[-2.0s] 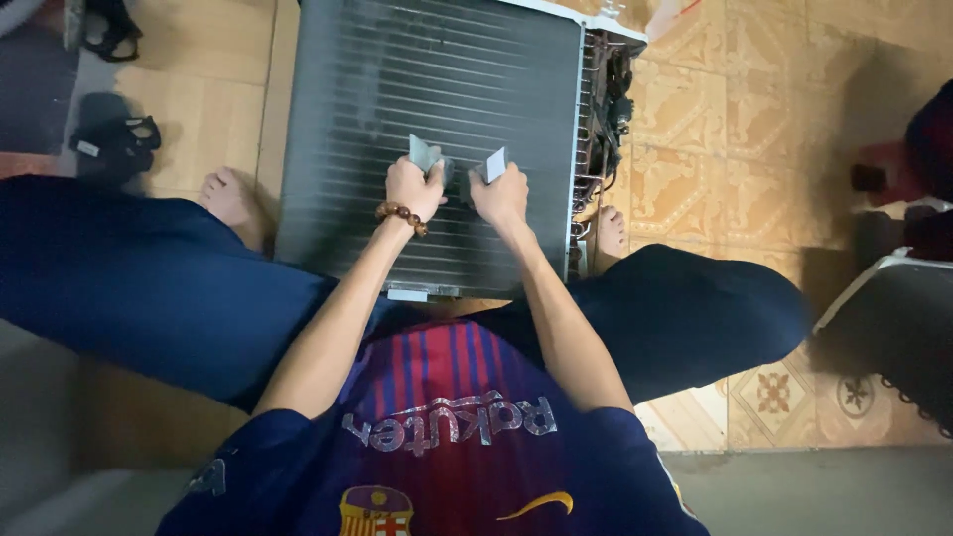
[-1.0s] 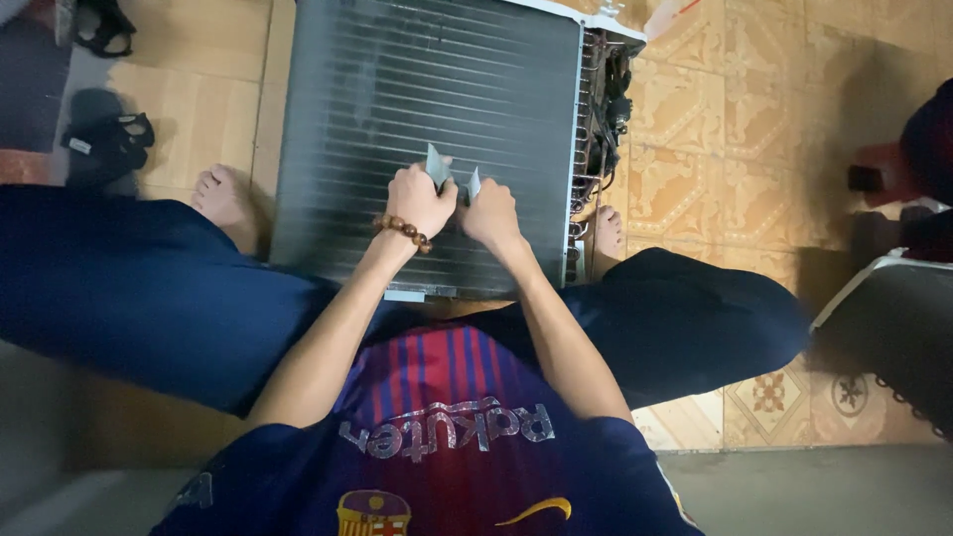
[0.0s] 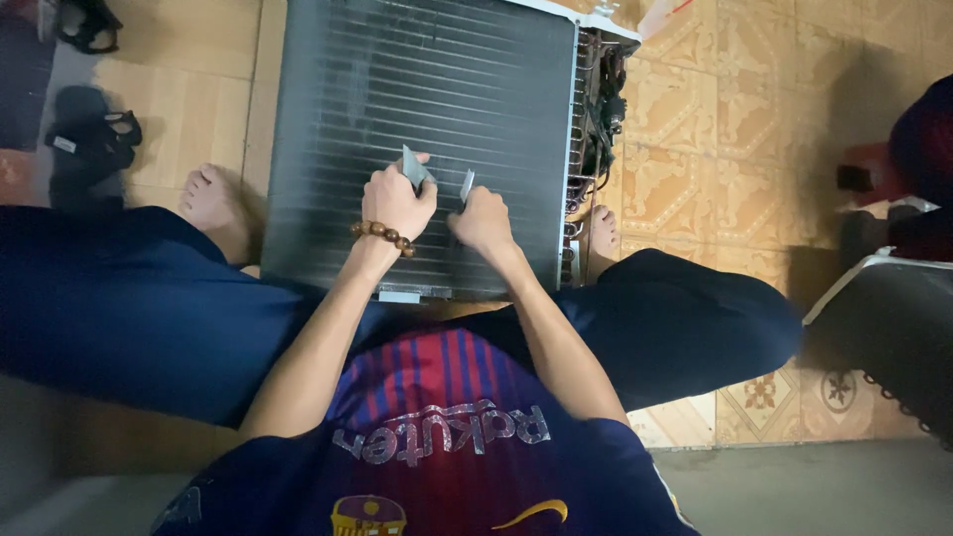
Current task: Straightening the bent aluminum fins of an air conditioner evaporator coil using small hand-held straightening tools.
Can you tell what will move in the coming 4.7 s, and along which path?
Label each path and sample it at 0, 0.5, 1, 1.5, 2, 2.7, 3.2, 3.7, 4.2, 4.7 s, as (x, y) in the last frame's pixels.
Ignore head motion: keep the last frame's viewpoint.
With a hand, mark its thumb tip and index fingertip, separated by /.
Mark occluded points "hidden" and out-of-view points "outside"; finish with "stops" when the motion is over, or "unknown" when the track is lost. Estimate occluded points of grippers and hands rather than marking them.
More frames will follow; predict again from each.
gray-green metal fin straightening tool: (414, 170) (413, 173) (413, 170) (408, 170) (400, 160) (391, 153) (394, 154) (394, 155) (373, 147) (397, 159)
silver metal fin straightening tool with white end: (465, 189) (464, 175) (496, 150) (486, 165) (488, 162) (489, 165) (492, 165) (498, 165) (514, 151) (495, 166)
left hand: (430, 183)/(425, 167) (429, 184)/(428, 166) (429, 182)/(429, 164) (431, 175)/(430, 158) (437, 171)/(421, 147) (438, 156)/(417, 135) (443, 163)/(423, 134) (445, 162)/(423, 136) (405, 149)/(385, 137) (427, 171)/(417, 147)
right hand: (452, 219)/(471, 208) (458, 204)/(467, 208) (485, 157)/(491, 186) (476, 163)/(476, 191) (453, 159)/(464, 159) (443, 163)/(455, 164) (444, 163)/(453, 162) (448, 165)/(452, 161) (480, 151)/(502, 143) (464, 169)/(485, 178)

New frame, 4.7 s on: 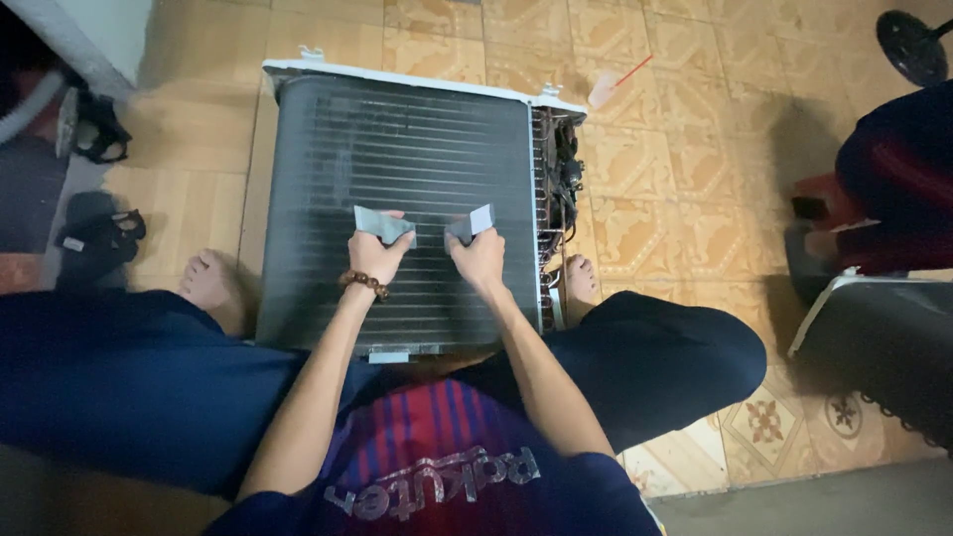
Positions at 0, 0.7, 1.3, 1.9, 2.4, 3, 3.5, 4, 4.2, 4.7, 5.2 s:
gray-green metal fin straightening tool: (384, 226) (393, 232) (403, 232) (403, 230) (409, 227) (398, 223) (404, 230) stops
left hand: (411, 235)/(401, 215) (416, 251)/(407, 221) (421, 249)/(414, 220) (421, 246)/(413, 217) (422, 241)/(416, 211) (420, 240)/(407, 215) (421, 246)/(411, 217) stops
right hand: (443, 229)/(463, 237) (440, 231)/(459, 230) (429, 231)/(455, 234) (437, 232)/(457, 242) (444, 228)/(464, 241) (447, 227)/(459, 240) (440, 227)/(447, 246) (444, 223)/(451, 247) (442, 223)/(450, 249) (437, 228)/(444, 252) (433, 230)/(442, 253)

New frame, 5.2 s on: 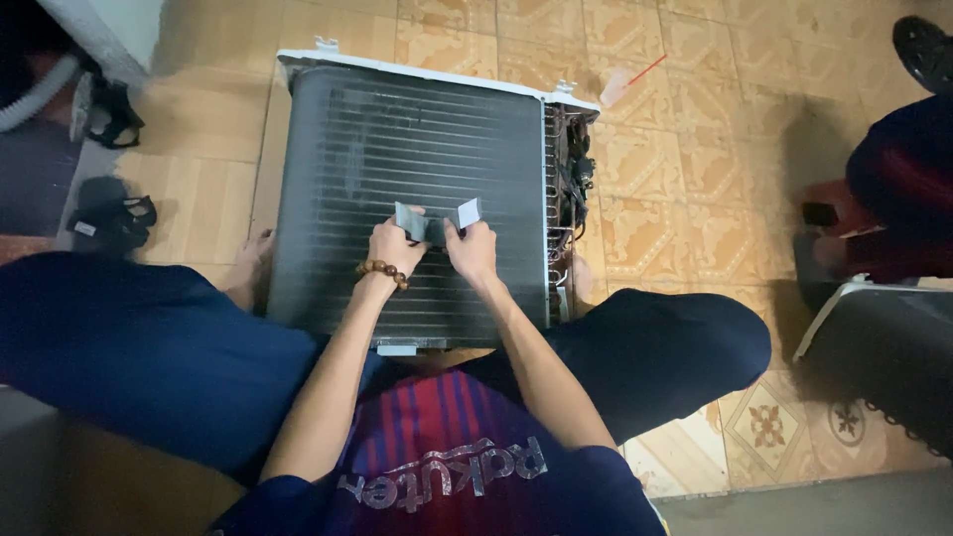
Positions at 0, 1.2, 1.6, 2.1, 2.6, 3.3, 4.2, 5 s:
gray-green metal fin straightening tool: (411, 222) (415, 224) (419, 224) (426, 232) (427, 239) (431, 268) (408, 234) (413, 225)
left hand: (429, 239)/(422, 214) (429, 242)/(421, 222) (427, 247)/(418, 228) (427, 254)/(419, 240) (428, 256)/(420, 245) (433, 293)/(421, 275) (425, 262)/(421, 230) (432, 249)/(412, 225)

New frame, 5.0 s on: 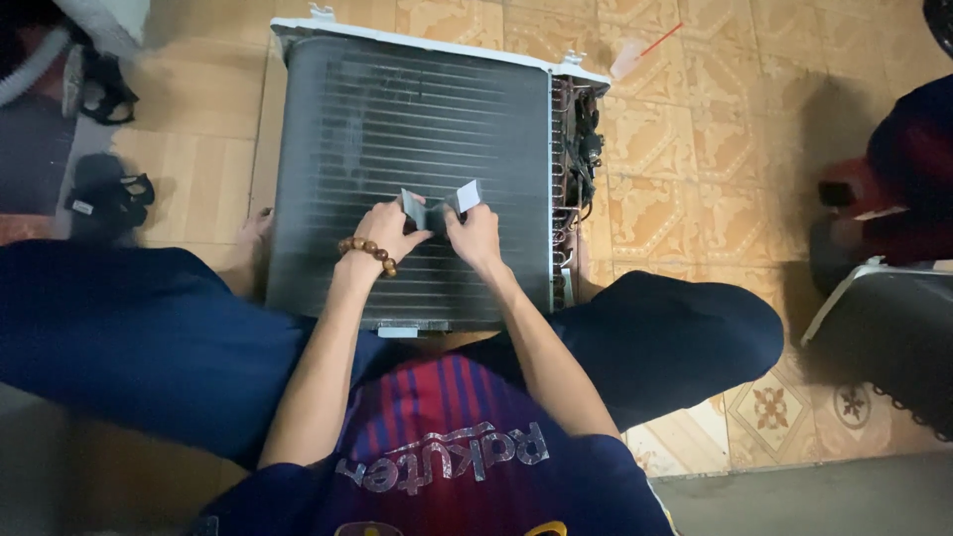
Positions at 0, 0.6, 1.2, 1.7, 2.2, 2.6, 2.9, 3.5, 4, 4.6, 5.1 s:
left hand: (433, 233)/(413, 209) (430, 235)/(413, 205) (427, 235)/(415, 201) (423, 231)/(419, 198) (428, 232)/(413, 201) (427, 232)/(414, 199) (427, 227)/(413, 210) (425, 229)/(412, 195) (419, 232)/(411, 212) (413, 235)/(413, 212) (419, 242)/(413, 215)

